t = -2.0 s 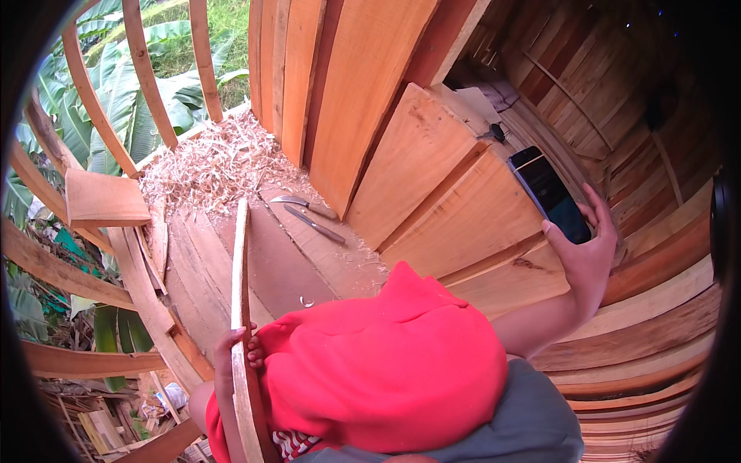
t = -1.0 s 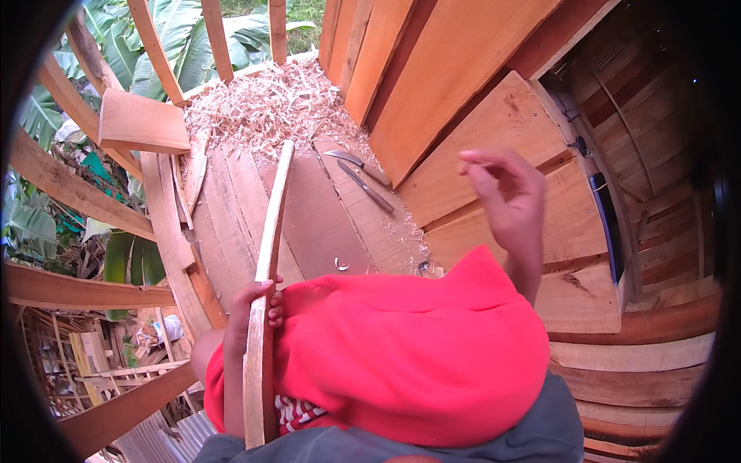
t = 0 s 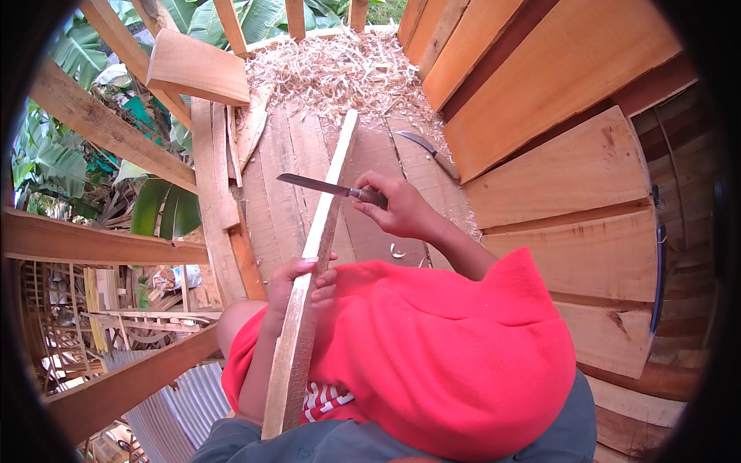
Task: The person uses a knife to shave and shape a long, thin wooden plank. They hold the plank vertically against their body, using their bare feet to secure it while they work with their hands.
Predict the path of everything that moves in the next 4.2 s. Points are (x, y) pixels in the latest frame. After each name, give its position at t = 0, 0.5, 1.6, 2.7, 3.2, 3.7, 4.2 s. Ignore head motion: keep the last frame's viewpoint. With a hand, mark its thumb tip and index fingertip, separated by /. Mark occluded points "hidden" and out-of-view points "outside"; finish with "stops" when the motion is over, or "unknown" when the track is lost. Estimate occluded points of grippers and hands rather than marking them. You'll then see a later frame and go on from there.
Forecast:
long thin wooden plank: (311, 266) (310, 266) (317, 272) (304, 278) stops
straight-bladed knife: (336, 190) (329, 217) (342, 188) (327, 170) (332, 160) (350, 136) (324, 168)
left hand: (306, 260)/(334, 257) (301, 261)/(332, 258) (314, 265)/(341, 265) (306, 265)/(325, 267) (309, 263)/(327, 265) (310, 265)/(326, 267) (313, 268)/(319, 273)
right hand: (362, 205)/(364, 195) (342, 221)/(356, 226) (359, 166)/(374, 183) (342, 158)/(361, 172) (345, 141)/(365, 157) (364, 130)/(381, 144) (336, 141)/(357, 147)

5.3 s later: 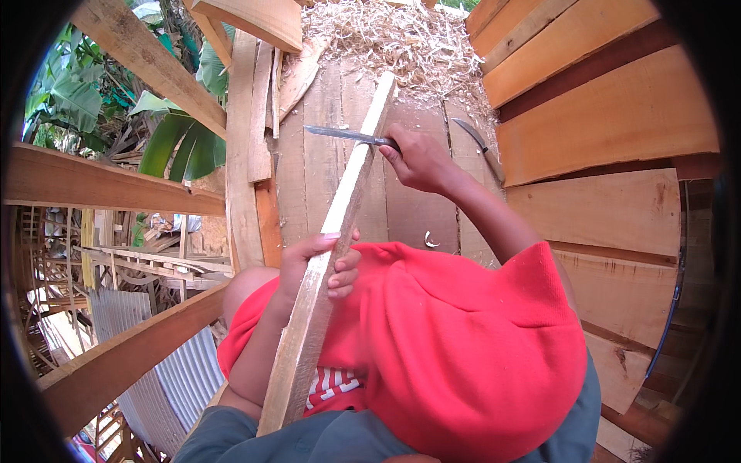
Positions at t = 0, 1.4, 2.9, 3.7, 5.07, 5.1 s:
long thin wooden plank: (329, 245) (359, 253) (340, 266) (332, 261) stops
straight-bladed knife: (359, 137) (402, 132) (376, 124) (383, 110) (385, 92) (385, 92)
left hand: (328, 235)/(354, 237) (349, 247)/(385, 251) (342, 263)/(368, 268) (336, 257)/(360, 260) (331, 261)/(355, 264) (330, 261)/(355, 264)
right hand: (383, 147)/(394, 147) (407, 132)/(420, 139) (395, 127)/(410, 132) (399, 118)/(416, 122) (405, 100)/(415, 103) (405, 100)/(415, 103)

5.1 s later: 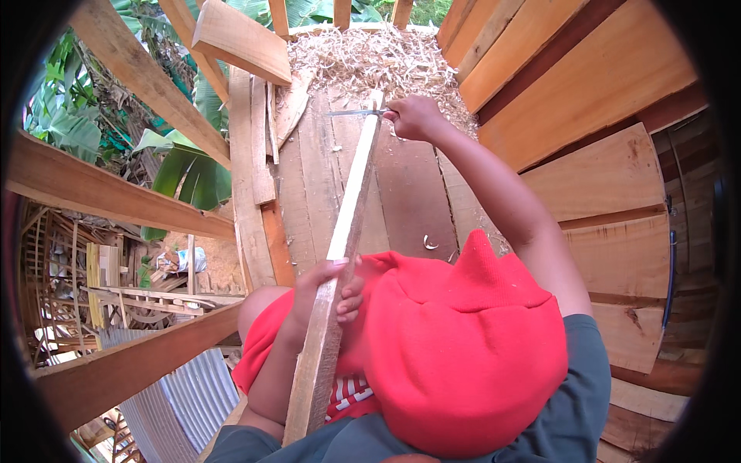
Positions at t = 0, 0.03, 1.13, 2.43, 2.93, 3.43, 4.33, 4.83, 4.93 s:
long thin wooden plank: (337, 259) (336, 260) (337, 259) (338, 260) (327, 255) (335, 255) (400, 266) (388, 253) (381, 250)
straight-bladed knife: (369, 112) (369, 112) (367, 102) (385, 90) (460, 36) (418, 19) (452, 153) (407, 177) (400, 171)
left hand: (336, 261)/(359, 263) (336, 261)/(358, 263) (337, 260)/(358, 261) (342, 261)/(357, 266) (327, 256)/(349, 257) (335, 253)/(354, 256) (400, 270)/(416, 273) (380, 253)/(408, 255) (371, 251)/(402, 252)
right hand: (388, 117)/(397, 119) (388, 117)/(397, 118) (376, 101)/(390, 117) (387, 88)/(396, 108) (455, 46)/(464, 66) (412, 39)/(429, 36) (462, 175)/(465, 170) (428, 190)/(427, 189) (423, 184)/(422, 192)

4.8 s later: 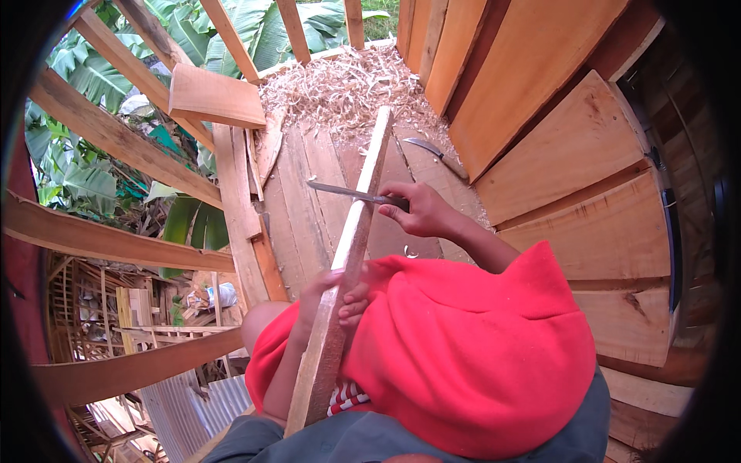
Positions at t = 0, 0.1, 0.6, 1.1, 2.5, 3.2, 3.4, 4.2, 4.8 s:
long thin wooden plank: (344, 269) (337, 266) (307, 265) (311, 274) (326, 276) (336, 289) (338, 290) (334, 286) (329, 288)
straight-bladed knife: (362, 196) (357, 191) (314, 251) (344, 175) (357, 195) (366, 213) (334, 252) (359, 210) (344, 221)
left hand: (334, 270)/(365, 268) (327, 269)/(359, 266) (290, 270)/(324, 267) (293, 265)/(329, 272) (320, 270)/(343, 284) (354, 290)/(351, 283) (355, 291)/(351, 286) (350, 285)/(350, 285) (343, 282)/(343, 284)
right hand: (383, 204)/(385, 203) (378, 199)/(385, 206) (336, 234)/(359, 251) (363, 163)/(383, 185) (363, 181)/(384, 196) (373, 205)/(391, 223) (351, 248)/(370, 249) (368, 218)/(389, 219) (359, 220)/(379, 220)

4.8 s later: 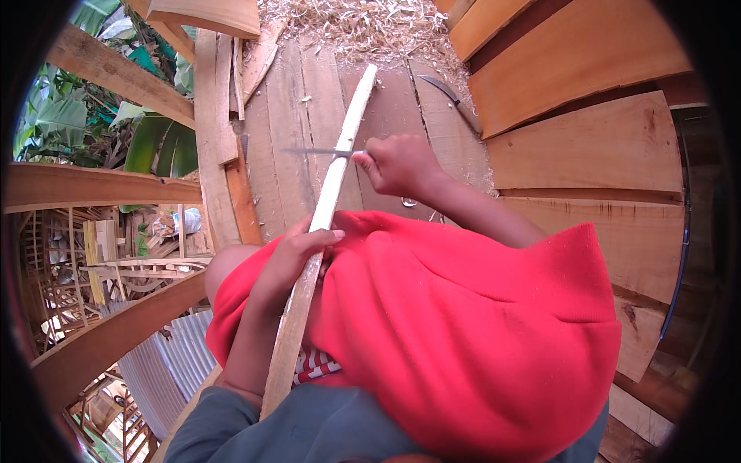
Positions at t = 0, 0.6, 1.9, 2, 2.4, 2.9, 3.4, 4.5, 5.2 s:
straight-bladed knife: (342, 153) (343, 148) (343, 130) (342, 126) (351, 142) (364, 118) (337, 138) (364, 77) (356, 69)
left hand: (338, 230)/(335, 230) (338, 231)/(337, 231) (334, 231)/(331, 234) (334, 227)/(331, 231) (335, 236)/(333, 236) (319, 233)/(342, 224) (308, 238)/(335, 226) stops
right hand: (360, 155)/(383, 157) (359, 152)/(380, 152) (359, 135)/(377, 135) (358, 135)/(377, 136) (371, 143)/(388, 145) (378, 122)/(396, 130) (355, 142)/(374, 143) (384, 82)/(401, 91) (370, 76)/(392, 82)

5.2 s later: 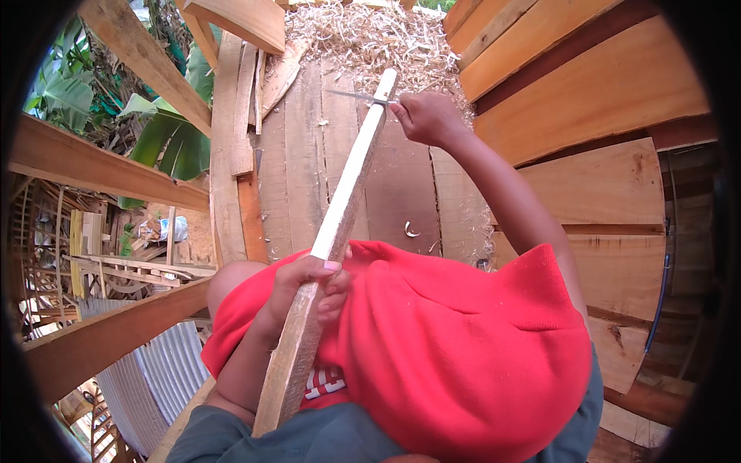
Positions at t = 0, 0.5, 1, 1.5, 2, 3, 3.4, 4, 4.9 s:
long thin wooden plank: (325, 248) (322, 250) (323, 248) (328, 249) (321, 247) (336, 259) (339, 253) (343, 248) (363, 249)
straight-bladed knife: (376, 101) (386, 92) (361, 106) (389, 79) (414, 56) (406, 79) (446, 81) hidden (492, 80)
left hand: (328, 263)/(349, 257) (330, 268)/(348, 262) (329, 268)/(346, 261) (336, 274)/(351, 265) (330, 270)/(342, 262) (351, 279)/(357, 267) (352, 278)/(356, 271) (356, 273)/(364, 262) (373, 268)/(380, 261)
right hand: (389, 109)/(407, 117) (395, 96)/(409, 103) (376, 108)/(398, 111) (408, 82)/(419, 87) (418, 61)/(423, 59) (406, 77)/(423, 93) (448, 81)/(465, 106) unknown

